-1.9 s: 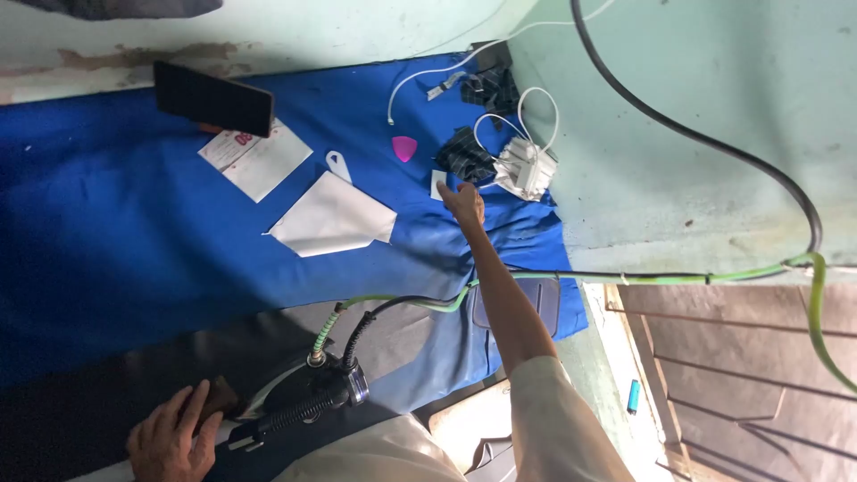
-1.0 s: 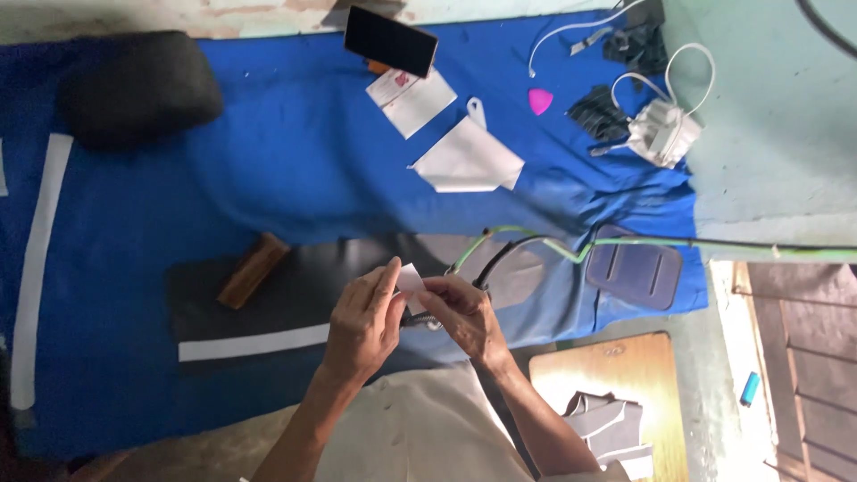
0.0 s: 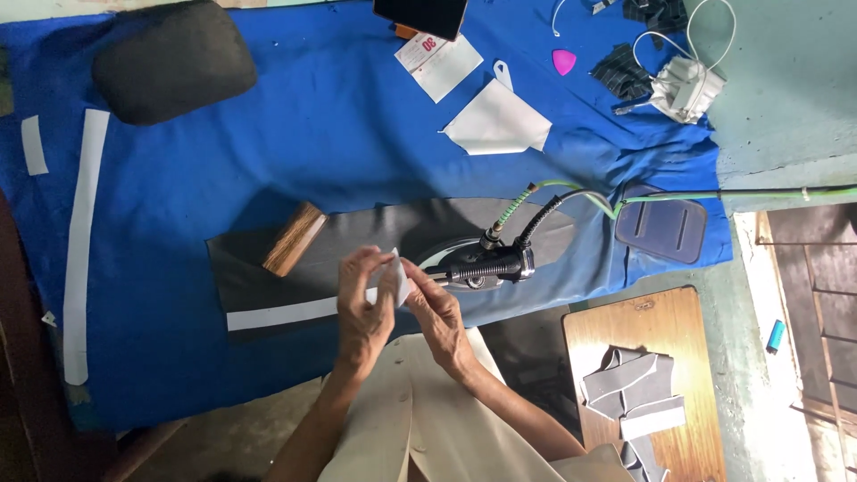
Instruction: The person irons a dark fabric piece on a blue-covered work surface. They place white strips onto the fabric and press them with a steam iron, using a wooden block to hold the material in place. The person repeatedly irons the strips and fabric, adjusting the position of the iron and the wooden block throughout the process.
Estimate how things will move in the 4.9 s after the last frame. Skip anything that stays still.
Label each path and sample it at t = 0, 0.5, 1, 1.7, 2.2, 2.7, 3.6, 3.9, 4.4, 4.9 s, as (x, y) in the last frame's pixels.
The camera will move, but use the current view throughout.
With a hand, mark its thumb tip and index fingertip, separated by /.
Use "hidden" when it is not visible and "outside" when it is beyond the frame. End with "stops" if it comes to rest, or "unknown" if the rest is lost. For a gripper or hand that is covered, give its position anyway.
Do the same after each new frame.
black steam iron: (475, 265) (475, 265) (475, 265) (475, 265) (467, 256) (476, 265) (488, 259) (490, 258) (507, 251) (660, 223)
brown wooden block: (293, 240) (293, 240) (293, 240) (293, 240) (297, 229) (299, 224) (345, 262) (343, 263) (410, 286) (482, 258)
small white rectangular strip: (398, 281) (397, 269) (407, 264) (389, 191) stops
small white rectangular strip: (398, 281) (397, 272) (385, 276) (393, 244) (398, 223) stops
left hand: (390, 267)/(390, 255) (398, 290)/(395, 263) (377, 276)/(377, 272) (345, 261)/(348, 252) (325, 241)/(297, 217) (322, 222)/(294, 196) (369, 262)/(348, 234) (366, 265)/(346, 235) (438, 294)/(439, 263) (505, 263)/(508, 237)
right hand: (410, 286)/(399, 263) (401, 270)/(395, 251) (389, 262)/(381, 281) (423, 287)/(427, 251) (448, 287)/(460, 275) (468, 297)/(476, 284) (485, 287)/(485, 274) (486, 285)/(487, 272) (504, 273)/(504, 263) (656, 192)/(667, 214)

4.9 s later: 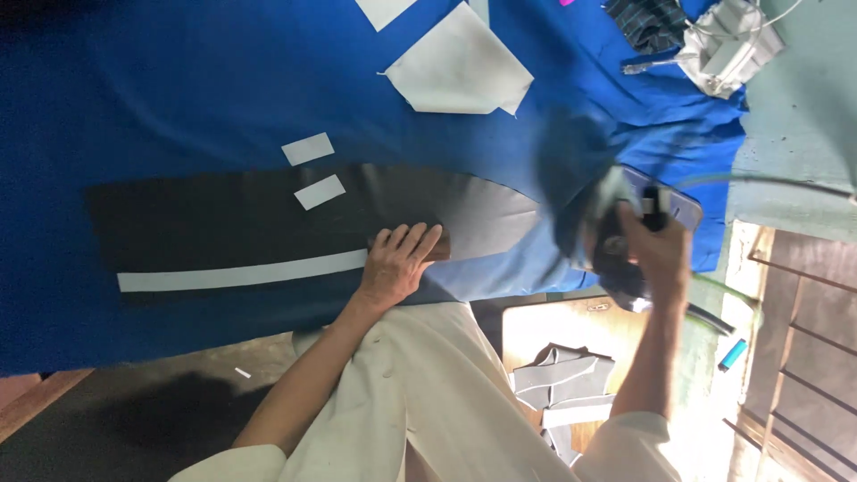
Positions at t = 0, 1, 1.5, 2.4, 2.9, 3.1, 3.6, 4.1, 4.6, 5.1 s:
brown wooden block: (411, 246) (204, 235) (129, 223) stops
small white rectangular strip: (308, 149) (308, 149) (322, 160) (419, 255) (416, 245) stops
left hand: (435, 258)/(440, 230) (264, 237)/(260, 208) (322, 150)/(318, 148) (397, 258)/(397, 238) (389, 276)/(396, 260) (397, 277)/(405, 253) stops
right hand: (628, 203)/(633, 233) (618, 245)/(626, 258) (415, 278)/(414, 271) (418, 259)/(437, 242) (418, 243)/(432, 252) (418, 246)/(433, 254) (420, 245)/(444, 241) (420, 269)/(411, 256) stops

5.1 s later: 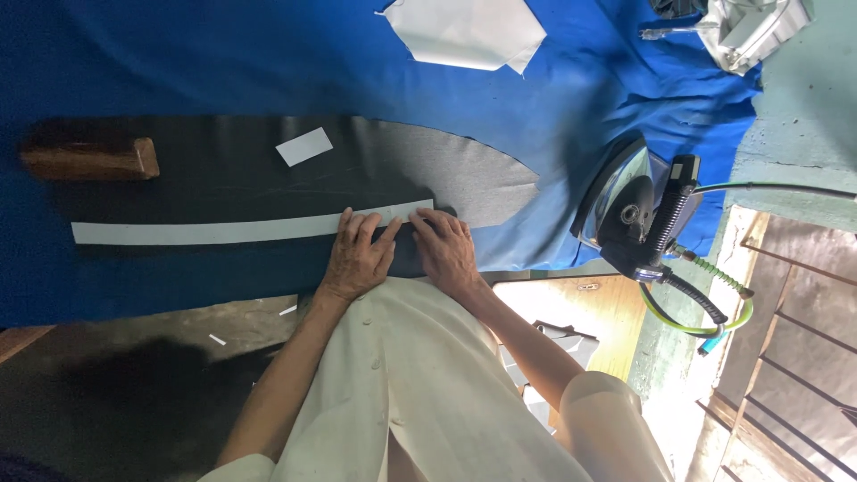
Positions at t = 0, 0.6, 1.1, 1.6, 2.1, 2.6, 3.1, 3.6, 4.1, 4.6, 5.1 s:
black steam iron: (633, 212) (630, 214) (622, 218) (477, 233) (468, 234) (470, 234) (471, 235) (471, 233) (473, 229) (490, 207) (406, 199)
left hand: (392, 244)/(400, 220) (387, 240)/(396, 220) (390, 242)/(401, 220) (391, 242)/(401, 219) (374, 236)/(384, 217) (374, 231)/(395, 218) (376, 225)/(394, 217) (374, 226)/(394, 218) (374, 226)/(394, 218) (373, 228)/(392, 217) (341, 235)/(352, 221)
right hand: (418, 233)/(408, 219) (654, 181)/(691, 199) (632, 183)/(633, 215) (458, 255)/(472, 234) (453, 252)/(465, 237) (454, 251)/(463, 235) (454, 251)/(462, 234) (452, 249)/(462, 235) (453, 247)/(462, 234) (459, 218)/(481, 207) (382, 230)/(392, 210)

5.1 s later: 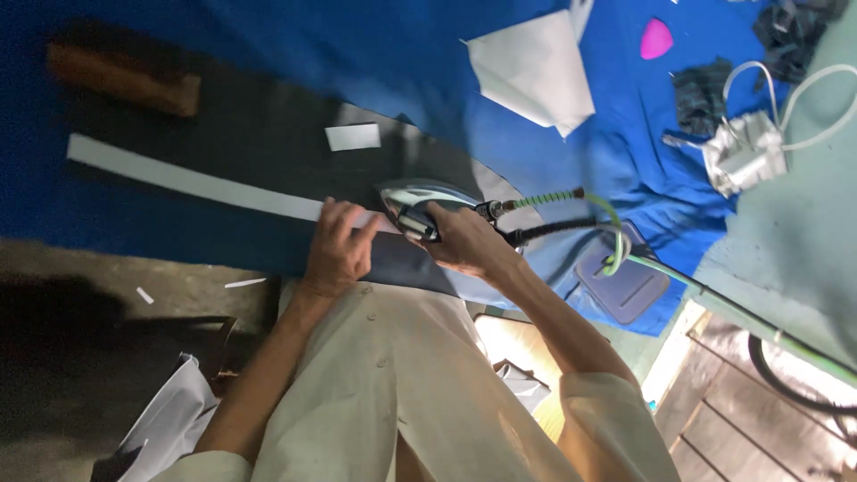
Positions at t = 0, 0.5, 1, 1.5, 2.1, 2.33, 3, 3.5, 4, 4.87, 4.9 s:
black steam iron: (439, 216) (428, 227) stops
brown wooden block: (126, 80) (137, 81) (206, 87) (208, 88) (207, 87) (204, 81) (145, 35) (138, 25) stops
left hand: (367, 231)/(382, 220) (173, 120)/(150, 48) (246, 100)/(201, 40) (240, 95)/(190, 37) (240, 95)/(190, 40) (237, 101)/(197, 35) (175, 56)/outside (174, 42)/outside (179, 37)/outside stops
right hand: (415, 239)/(427, 223) (412, 257)/(423, 242) (411, 260)/(418, 243) (410, 255)/(416, 237) (410, 252)/(416, 234) (413, 256)/(416, 236) (410, 256)/(415, 233) (404, 245)/(417, 235) stops

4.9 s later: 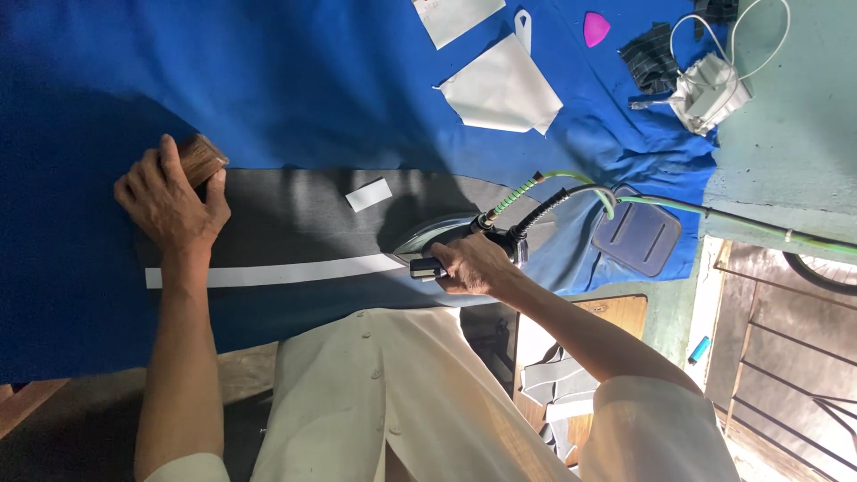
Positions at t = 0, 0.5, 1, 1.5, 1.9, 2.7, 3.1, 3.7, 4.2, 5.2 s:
black steam iron: (459, 250) (458, 248) (458, 247) (459, 248) (458, 249) (458, 249) (454, 246) (456, 248) (458, 247) (477, 246)
brown wooden block: (185, 169) (183, 167) (185, 169) (186, 169) (184, 168) (192, 176) (329, 262) (339, 262) stops
left hand: (221, 167)/(166, 138) (222, 169)/(167, 136) (220, 167)/(167, 135) (222, 166)/(167, 137) (222, 167)/(167, 136) (226, 191)/(184, 146) (358, 275)/(349, 235) (372, 269)/(351, 237) (376, 264)/(349, 235) (377, 267)/(362, 236)
right hand: (441, 276)/(447, 262) (442, 274)/(446, 260) (439, 277)/(445, 262) (439, 279)/(449, 264) (438, 278)/(447, 263) (441, 269)/(448, 265) (445, 276)/(445, 260) (451, 279)/(452, 264) (449, 281)/(452, 271) (469, 278)/(465, 265)

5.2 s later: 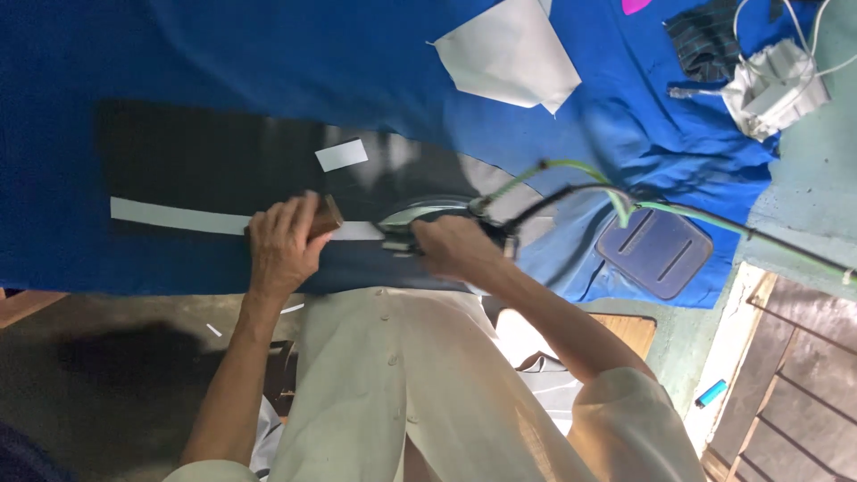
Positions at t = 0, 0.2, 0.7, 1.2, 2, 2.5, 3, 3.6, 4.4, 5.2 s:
black steam iron: (446, 228) (517, 237) (637, 285) (636, 268) stops
brown wooden block: (300, 221) (371, 235) (447, 232) (484, 205) (500, 135) stops
small white rectangular strip: (341, 155) (341, 155) (341, 155) (341, 155) (299, 53) (280, 19) stops
long white fabric strip: hidden hidden hidden hidden outside outside outside (220, 191) (344, 197) (344, 197)
left hand: (331, 233)/(315, 196) (401, 256)/(404, 222) (467, 249)/(486, 220) (479, 226)/(514, 197) (234, 28)/(233, 19) outside outside (158, 183)/(180, 208) (207, 212)/(205, 201) (214, 220)/(210, 192)
right hand: (427, 260)/(427, 246) (505, 257)/(520, 238) (644, 259)/(646, 289) (657, 242)/(647, 264) (371, 265)/(375, 256) (253, 287)/(263, 283) (173, 300)/(205, 319) (343, 193)/(333, 216) (361, 227)/(376, 209) (353, 224)/(353, 205)

